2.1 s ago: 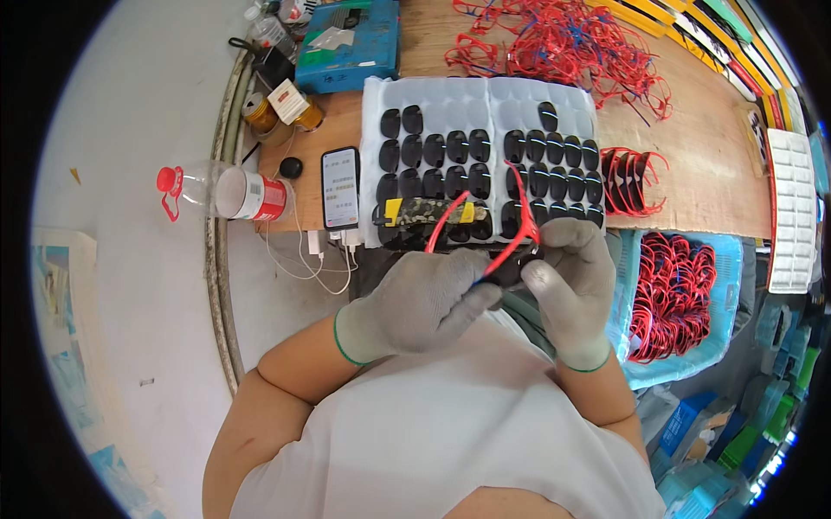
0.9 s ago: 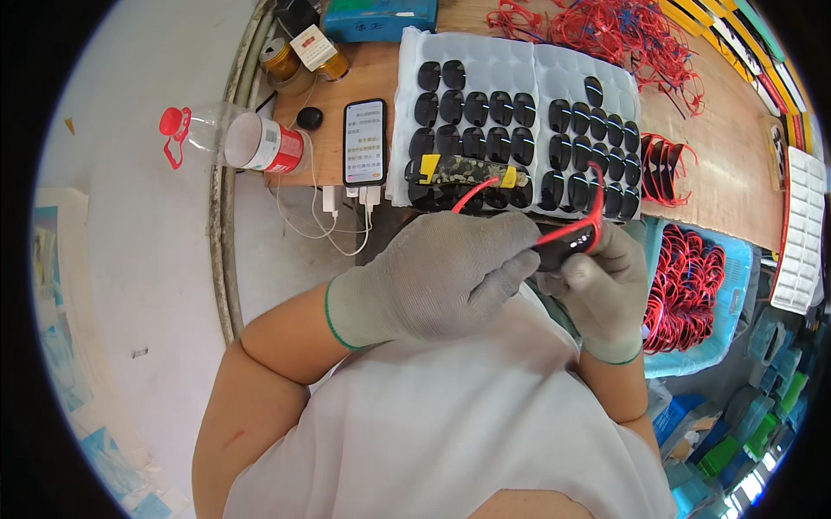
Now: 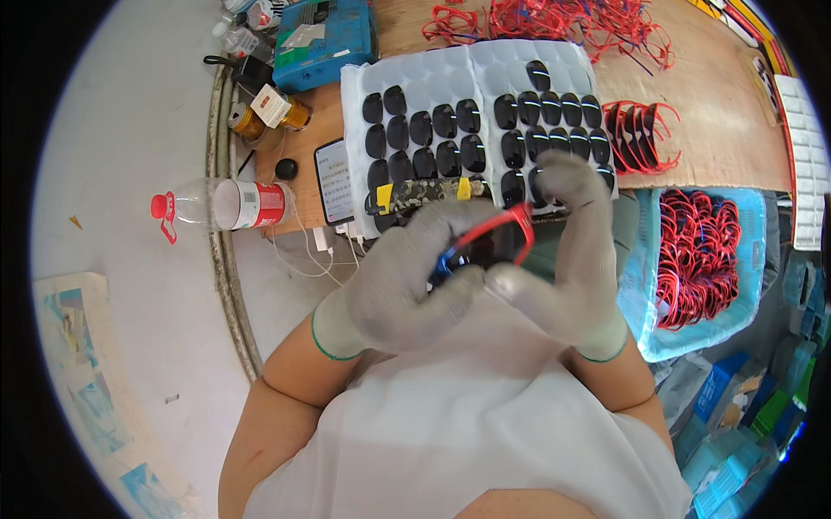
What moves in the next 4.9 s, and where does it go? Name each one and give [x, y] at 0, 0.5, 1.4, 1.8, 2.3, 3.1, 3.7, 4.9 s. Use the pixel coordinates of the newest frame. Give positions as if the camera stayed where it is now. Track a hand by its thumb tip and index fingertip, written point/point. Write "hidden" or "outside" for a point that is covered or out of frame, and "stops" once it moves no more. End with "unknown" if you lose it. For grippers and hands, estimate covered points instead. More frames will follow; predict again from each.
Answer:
red and blue sunglasses frame: [470, 247] [551, 187] [543, 238] [507, 240] [512, 243] [512, 221] [561, 214] [502, 209]
dark sunglass lens: [493, 243] [548, 217] hidden hidden hidden hidden hidden [512, 251]
dark sunglass lens: [395, 100] [390, 103] [485, 226] [490, 251] [501, 259] [506, 223] [557, 221] [467, 177]
left hand: [479, 274]/[494, 227] [395, 108]/[377, 95] [491, 218]/[482, 210] [461, 233]/[475, 234] [484, 238]/[481, 252] [486, 254]/[501, 240] [524, 252]/[533, 246] [438, 171]/[464, 169]
right hand: [495, 260]/[531, 200] [554, 244]/[543, 166] [525, 266]/[531, 226] [514, 289]/[494, 278] [513, 292]/[502, 283] [513, 255]/[503, 248] [555, 252]/[546, 250] [521, 267]/[501, 255]

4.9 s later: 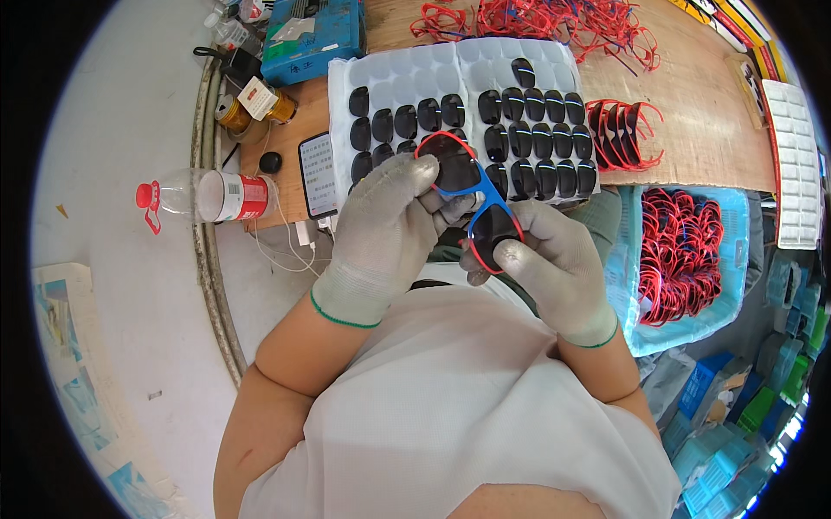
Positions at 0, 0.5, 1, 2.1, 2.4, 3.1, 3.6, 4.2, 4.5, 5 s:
red and blue sunglasses frame: [483, 197] [473, 201] [503, 239] [635, 152] [637, 135] [645, 134] stops
dark sunglass lens: [448, 165] [438, 170] [505, 205] hidden hidden hidden hidden hidden hidden hidden
red and blue sunglasses frame: hidden hidden hidden outside outside [495, 100] [466, 172] [475, 233] [414, 133] [466, 181]
red and blue sunglasses frame: hidden hidden hidden hidden hidden [548, 88] [535, 188] [519, 273] [478, 155] [528, 186]
left hand: [420, 158]/[445, 158] [417, 169]/[438, 167] [499, 236]/[515, 198] outside outside [511, 120]/[501, 87] [490, 208]/[465, 168] [474, 280]/[481, 241] [445, 165]/[431, 139] [500, 223]/[475, 194]
right hand: [502, 253]/[482, 242] [497, 262]/[465, 244] [552, 259]/[506, 197] [646, 145]/[648, 132] [639, 107]/[638, 93] [531, 105]/[525, 82] [599, 248]/[533, 129] [520, 185]/[512, 126] [564, 179]/[560, 94] [527, 201]/[510, 161]

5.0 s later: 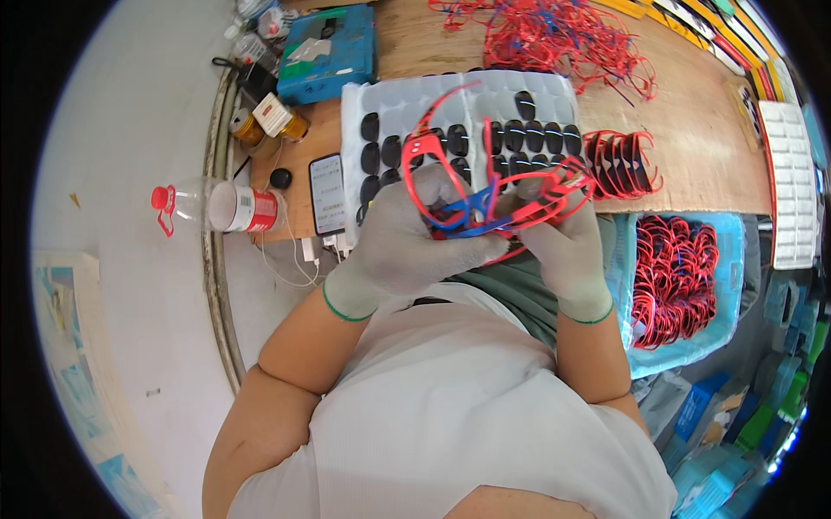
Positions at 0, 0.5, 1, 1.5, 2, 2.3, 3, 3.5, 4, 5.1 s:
red and blue sunglasses frame: [470, 208] [499, 200] [475, 202] [447, 122] [477, 118] [519, 97] [619, 144] [415, 117] [410, 250] [446, 267]
red and blue sunglasses frame: [526, 214] [558, 240] [524, 248] [490, 170] [499, 163] [482, 188] [460, 23] [437, 63] stops
dark sunglass lens: [525, 105] [525, 105] [525, 105] [525, 105] [525, 105] [525, 105] [525, 105] [525, 105] [530, 102] [481, 264]
left hand: [499, 247]/[478, 220] [477, 164]/[482, 193] [469, 192]/[446, 196] [426, 118]/[406, 133] [448, 139]/[467, 104] [457, 132]/[463, 116] [454, 42]/[439, 30] [400, 122]/[397, 146] [428, 290]/[364, 269] [439, 291]/[456, 255]
right hand: [525, 228]/[510, 191] [540, 239]/[549, 222] [546, 215]/[553, 208] [557, 196]/[541, 114] [536, 174]/[537, 101] [584, 119]/[591, 75] [636, 151]/[641, 120] [525, 93]/[532, 68] [530, 109]/[540, 105] [488, 277]/[494, 235]

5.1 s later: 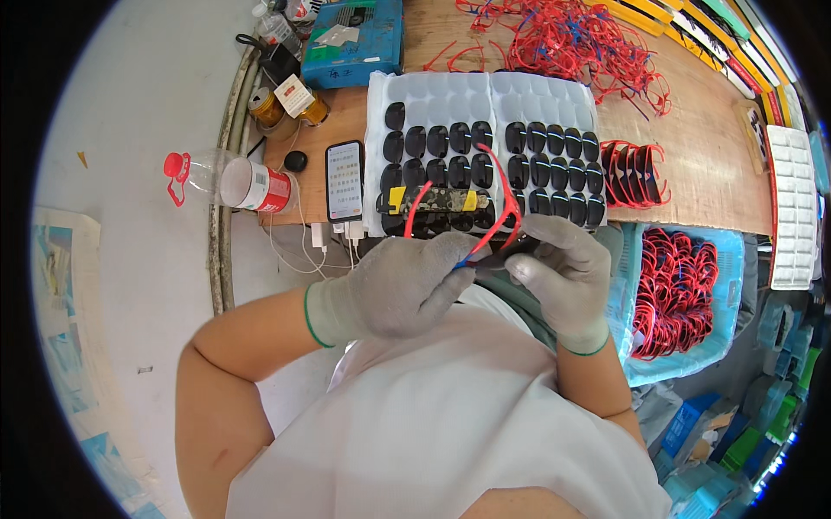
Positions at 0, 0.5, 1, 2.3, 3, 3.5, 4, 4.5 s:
red and blue sunglasses frame: [470, 256] [486, 264] [490, 306] [499, 199] [517, 209] [507, 224] [490, 209] [494, 210]
dark sunglass lens: [504, 254] [509, 263] hidden [515, 235] [521, 236] hidden hidden hidden
dark sunglass lens: [395, 115] [395, 115] [395, 115] [392, 113] [492, 177] [485, 222] stops
left hand: [462, 278]/[480, 244] [478, 289]/[498, 281] [464, 309]/[480, 296] [396, 111]/[375, 106] [491, 194]/[485, 193] [476, 225]/[475, 213] [454, 197]/[475, 193] [458, 193]/[475, 194]
right hand: [509, 268]/[519, 227] [540, 256]/[511, 266] [531, 286]/[516, 295] [541, 256]/[526, 240] [513, 235]/[505, 175] [493, 259]/[497, 245] [501, 244]/[490, 246] [504, 243]/[497, 256]

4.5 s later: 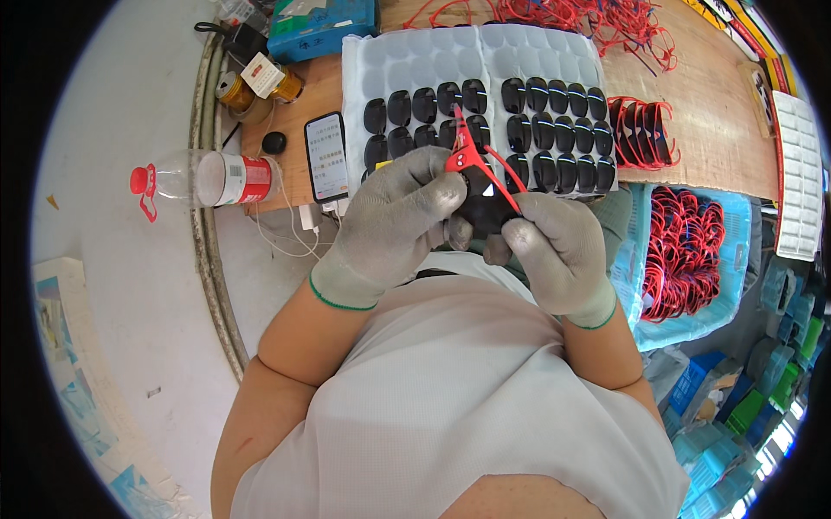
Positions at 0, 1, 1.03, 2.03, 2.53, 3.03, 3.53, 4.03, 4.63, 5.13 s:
red and blue sunglasses frame: [497, 188] [523, 179] [523, 180] [526, 232] [664, 121] [647, 136] [644, 128] [639, 142] [649, 137] [649, 137]
red and blue sunglasses frame: [444, 14] [444, 14] [444, 14] [444, 14] [444, 14] outside outside outside outside outside
dark sunglass lens: [486, 201] [510, 183] [509, 184] [532, 236] hidden hidden hidden hidden hidden hidden
left hand: [453, 172]/[474, 169] [492, 198]/[508, 191] [498, 202]/[514, 196] [536, 267]/[543, 219] [395, 16]/[401, 11] outside outside outside outside outside
right hand: [511, 226]/[503, 240] [520, 226]/[519, 222] [522, 225]/[519, 222] [544, 273]/[553, 246] [660, 149]/[669, 136] [656, 135]/[651, 131] [652, 114]/[641, 129] [641, 118]/[636, 139] [513, 95]/[524, 88] [521, 3]/outside

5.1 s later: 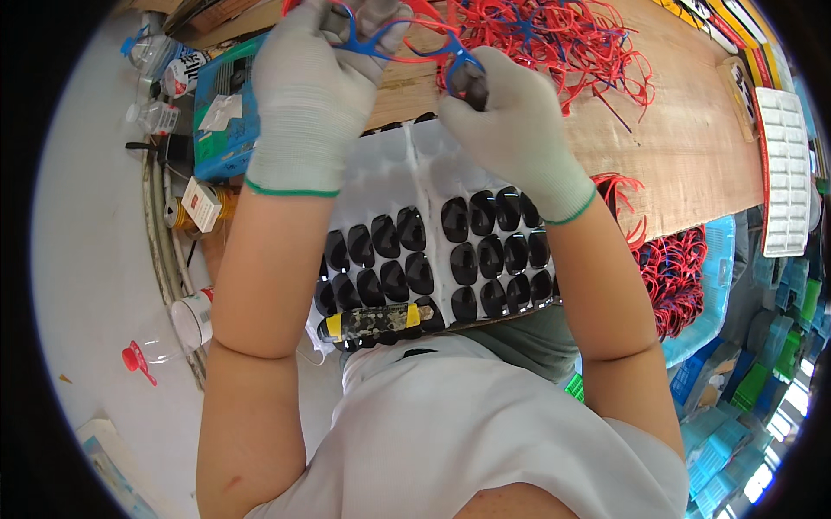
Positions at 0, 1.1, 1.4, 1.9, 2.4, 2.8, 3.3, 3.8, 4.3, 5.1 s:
red and blue sunglasses frame: [364, 42] [277, 410] [375, 378] [351, 366] [430, 373] [438, 397] [432, 383] [412, 393] [457, 392] [542, 314]
red and blue sunglasses frame: [448, 49] [477, 165] [457, 156] stops
dark sunglass lens: [454, 218] [454, 218] [454, 208] [433, 339] [443, 412] [454, 438] [445, 417] [433, 432] [466, 440] [547, 374]
left hand: outside [271, 431]/[255, 363] [389, 415]/[377, 380] [351, 398]/[354, 386] [419, 422]/[435, 405] [437, 451]/[441, 442] [422, 431]/[433, 419] [408, 440]/[410, 432] [445, 452]/[452, 439] [409, 219]/[382, 202]
right hand: [451, 104]/[466, 89] [499, 190]/[495, 165] [455, 218]/[478, 194] [441, 330]/[428, 313] [464, 405]/[458, 376] [484, 424]/[452, 420] [478, 403]/[439, 391] [445, 437]/[434, 430] [455, 438]/[455, 433] [543, 398]/[555, 334]

